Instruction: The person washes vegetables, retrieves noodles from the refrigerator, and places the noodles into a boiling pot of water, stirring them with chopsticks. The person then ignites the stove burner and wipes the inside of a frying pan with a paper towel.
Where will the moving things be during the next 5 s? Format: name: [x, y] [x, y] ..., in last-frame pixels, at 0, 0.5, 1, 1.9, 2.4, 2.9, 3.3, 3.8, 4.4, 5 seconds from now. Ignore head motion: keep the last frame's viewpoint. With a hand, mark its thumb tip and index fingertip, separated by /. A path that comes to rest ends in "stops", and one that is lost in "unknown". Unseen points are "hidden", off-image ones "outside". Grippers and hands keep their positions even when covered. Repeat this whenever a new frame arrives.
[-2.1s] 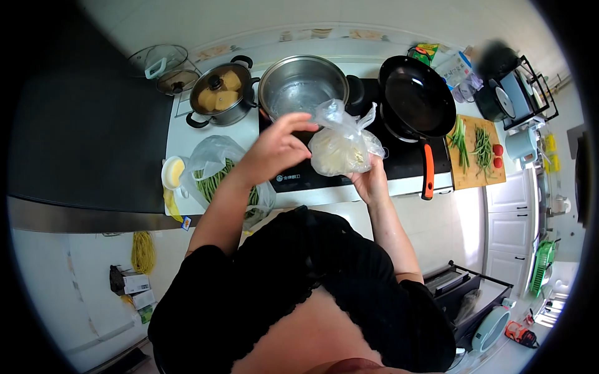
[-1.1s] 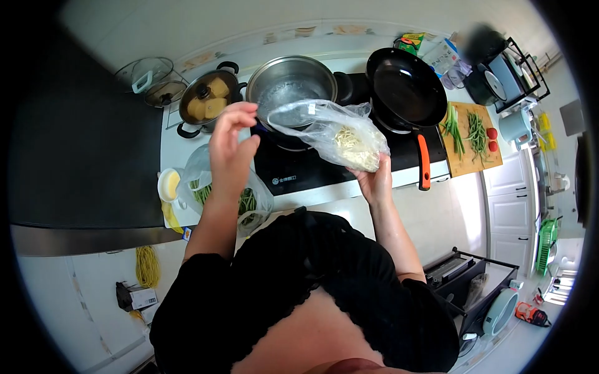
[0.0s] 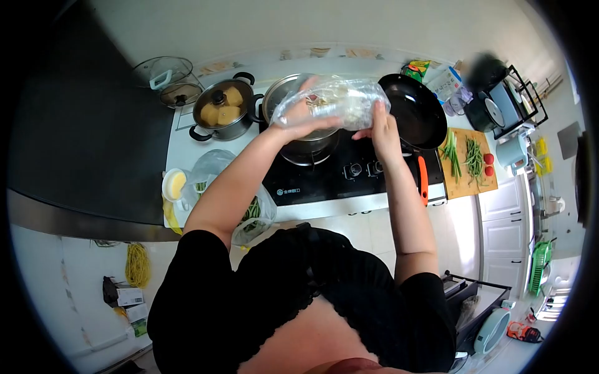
clear plastic noodle bag: [335, 103] [327, 72] [334, 87] [343, 61] [471, 152] [508, 199] [492, 138] stops
bundle of pale noodles: [329, 99] [304, 78] [311, 91] [306, 112] stops
pair of long dark chopsticks: hidden hidden hidden hidden hidden [553, 240] [553, 240] [553, 240] [553, 241] [555, 214]
left hand: [342, 126]/[324, 83] [270, 68]/[306, 69] [287, 75]/[298, 95] [288, 77]/[295, 65] [459, 164]/[462, 112] [512, 190]/[511, 186] [495, 147]/[490, 133] [543, 157]/[543, 154] [536, 197]/[535, 193] unknown
right hand: [380, 102]/[358, 109] [374, 58]/[354, 56] [375, 63]/[356, 61] [384, 54]/[365, 51] [499, 173]/[492, 158] [512, 235]/[509, 233] [520, 249]/[518, 248] [537, 241]/[535, 241] [553, 240]/[552, 243] unknown

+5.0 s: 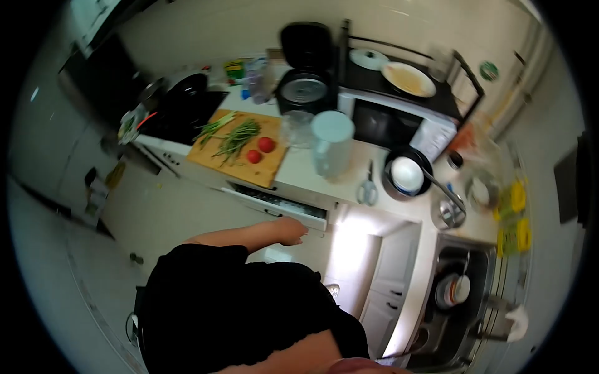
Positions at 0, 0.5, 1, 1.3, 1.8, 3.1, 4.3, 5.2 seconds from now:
pair of long dark chopsticks: [456, 338] [400, 195] [177, 103] [143, 87] [152, 86] [153, 93] [147, 94] [152, 90]

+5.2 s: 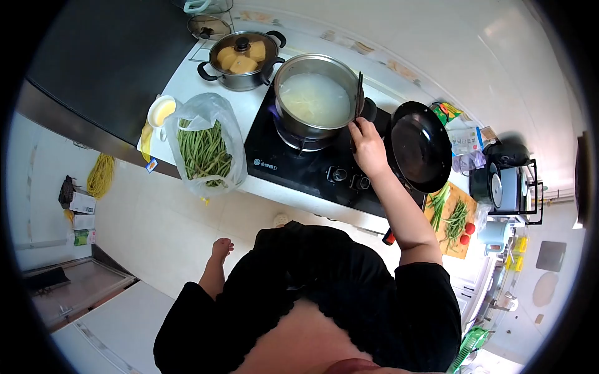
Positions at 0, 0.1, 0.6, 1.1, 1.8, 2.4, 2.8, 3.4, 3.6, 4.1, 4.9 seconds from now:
left hand: [229, 241]/[230, 241] [229, 239]/[230, 239] [231, 248]/[228, 250] [259, 225]/[258, 224] [372, 236]/[372, 236] [295, 263]/[293, 260] [242, 282]/[242, 283] [250, 256]/[250, 254] [245, 260]/[246, 259] [249, 260]/[250, 260] [249, 267]/[250, 266]
right hand: [358, 141]/[354, 124] [359, 141]/[354, 124] [370, 142]/[372, 123] [442, 230]/[450, 222] [431, 298]/[431, 296] [398, 239]/[398, 238] [362, 184]/[373, 186] [363, 187]/[368, 182] [364, 189]/[367, 181] [364, 188]/[366, 178] [358, 184]/[369, 186]

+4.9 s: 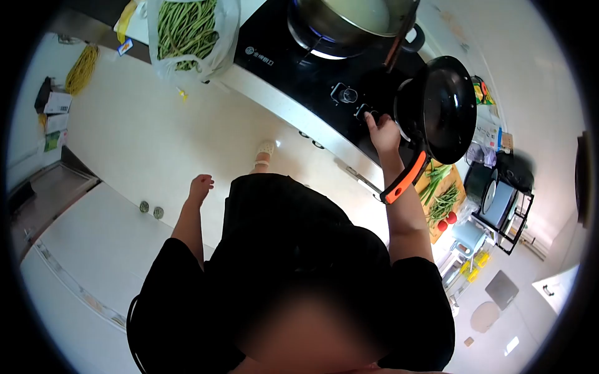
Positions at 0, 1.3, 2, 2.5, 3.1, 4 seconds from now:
left hand: [209, 179]/[211, 178] [210, 185]/[212, 184] [208, 186]/[210, 183] [206, 191]/[208, 188] [207, 199]/[209, 197] [217, 196]/[219, 195]
right hand: [367, 116]/[378, 124] [369, 120]/[375, 111] [366, 152]/[366, 161] [372, 124]/[379, 128] [369, 119]/[380, 125] [369, 125]/[378, 122]

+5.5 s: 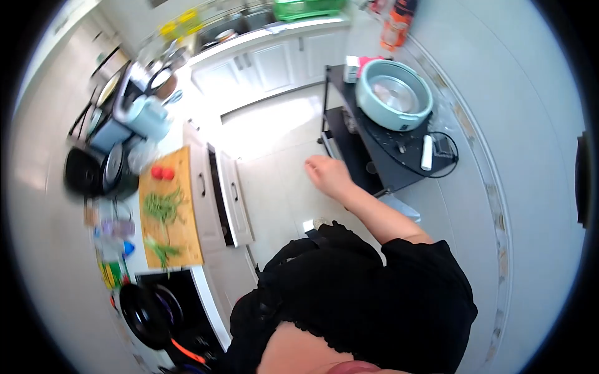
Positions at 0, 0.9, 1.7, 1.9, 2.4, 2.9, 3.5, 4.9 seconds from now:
white paper towel roll: [427, 152] [411, 134] [413, 136] [405, 129] [414, 133] [412, 136] hidden hidden
white paper towel sheet: hidden hidden [377, 139] [375, 154] [382, 155] [294, 135] [175, 272] [154, 325]
left hand: [251, 295]/[254, 298] [400, 141]/[395, 142] [367, 111]/[365, 112] [375, 143]/[370, 141] [376, 148]/[372, 151] [290, 133]/[301, 140] [173, 273]/[162, 268] [181, 347]/[183, 352]
right hand: [311, 167]/[313, 167] [401, 149]/[403, 145] [401, 145]/[399, 140] [399, 139]/[397, 135] [412, 139]/[406, 141] [345, 130]/[345, 115] [173, 268]/[171, 270] [150, 317]/[155, 324]

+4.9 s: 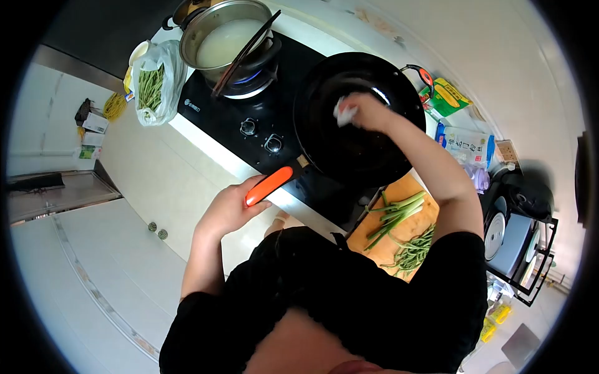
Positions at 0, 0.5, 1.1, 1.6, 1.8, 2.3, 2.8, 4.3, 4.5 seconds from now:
white paper towel sheet: [344, 113] [362, 117] [400, 122] [369, 149] [348, 118] [357, 146] [361, 165] [343, 175] [343, 173]
right hand: [359, 123]/[344, 118] [375, 122]/[364, 122] [403, 131]/[402, 130] [380, 147]/[369, 140] [356, 124]/[343, 116] [370, 150]/[354, 152] [375, 165]/[360, 162] [343, 185]/[334, 177] [337, 185]/[331, 173]

